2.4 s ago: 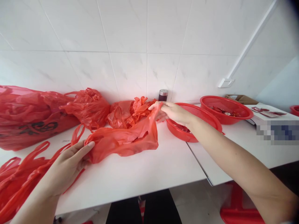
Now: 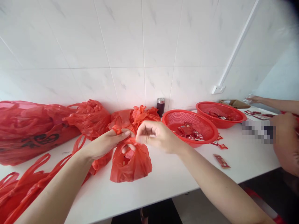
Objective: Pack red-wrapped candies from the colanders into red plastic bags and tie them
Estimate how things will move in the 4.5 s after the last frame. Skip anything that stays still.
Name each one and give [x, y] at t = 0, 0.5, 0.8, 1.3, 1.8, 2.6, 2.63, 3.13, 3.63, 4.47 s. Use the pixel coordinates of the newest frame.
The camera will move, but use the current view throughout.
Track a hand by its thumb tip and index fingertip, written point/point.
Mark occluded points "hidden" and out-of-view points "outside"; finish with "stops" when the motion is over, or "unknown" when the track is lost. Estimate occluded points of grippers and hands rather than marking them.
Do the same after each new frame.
red plastic bag: [131, 162] [138, 161] [136, 166] [136, 164] [138, 159] [139, 161] [140, 162] [137, 165] [136, 167] [134, 167]
left hand: [130, 132]/[131, 142] [128, 142]/[137, 136] [121, 151]/[124, 155] [129, 149]/[132, 152] [132, 148]/[130, 148] [139, 145]/[140, 150] [140, 147]/[141, 151] [135, 147]/[138, 154] unknown
right hand: [135, 139]/[140, 139] [133, 137]/[128, 138] [145, 142]/[150, 146] [140, 152]/[144, 151] [148, 147]/[148, 147] [132, 138]/[136, 136] [131, 138]/[134, 135] [143, 143]/[144, 141] [139, 149]/[134, 148] [143, 152]/[140, 156]

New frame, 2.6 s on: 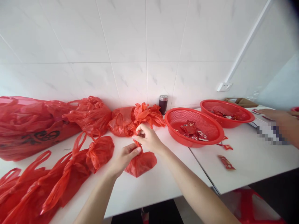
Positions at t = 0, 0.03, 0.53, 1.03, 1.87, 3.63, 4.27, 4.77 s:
red plastic bag: [141, 162] [142, 164] [139, 166] [137, 168] [136, 168] hidden hidden hidden
red plastic bag: hidden hidden hidden hidden hidden [158, 92] [142, 140] [140, 155]
right hand: [133, 138]/[137, 135] [133, 138]/[136, 135] [146, 143]/[146, 141] [141, 149]/[136, 148] [145, 153]/[142, 157] [156, 92]/[155, 95] [147, 137]/[153, 127] [160, 138]/[161, 137]

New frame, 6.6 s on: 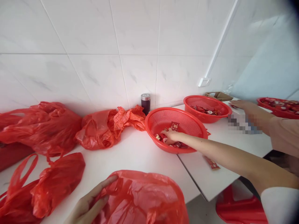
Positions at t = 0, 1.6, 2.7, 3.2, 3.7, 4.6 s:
red plastic bag: hidden [137, 182] [137, 191] [120, 208] outside outside
handful of red-wrapped candies: [168, 137] [139, 178] hidden hidden hidden hidden
right hand: [164, 146]/[160, 135] [178, 143]/[176, 139] [170, 204]/[172, 203] [176, 136]/[171, 134] [81, 169]/[73, 166] [101, 193]/[93, 192]

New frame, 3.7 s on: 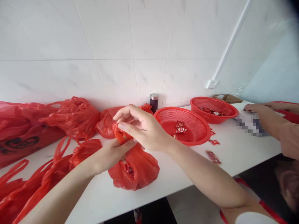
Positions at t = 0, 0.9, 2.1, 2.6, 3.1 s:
red plastic bag: [134, 166] [131, 181] [126, 183] [131, 176] [136, 174]
right hand: [122, 127]/[119, 125] [124, 156]/[117, 157] [129, 171]/[128, 164] [141, 158]/[137, 157] [142, 157]/[138, 157]

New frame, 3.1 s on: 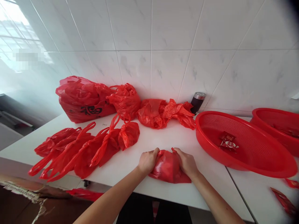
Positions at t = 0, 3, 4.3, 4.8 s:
red plastic colander: [243, 144] [234, 137] [264, 106] [213, 90]
red plastic colander: [278, 126] [278, 126] [278, 126] outside
small pile of red-wrapped candies: [228, 141] [227, 139] [216, 143] [216, 143]
left hand: [160, 158]/[157, 155] [157, 126]/[154, 122] [221, 125]/[215, 124] [197, 106]/[198, 103]
right hand: [176, 154]/[172, 152] [274, 161]/[276, 156] [298, 137]/outside [290, 135]/[290, 133]

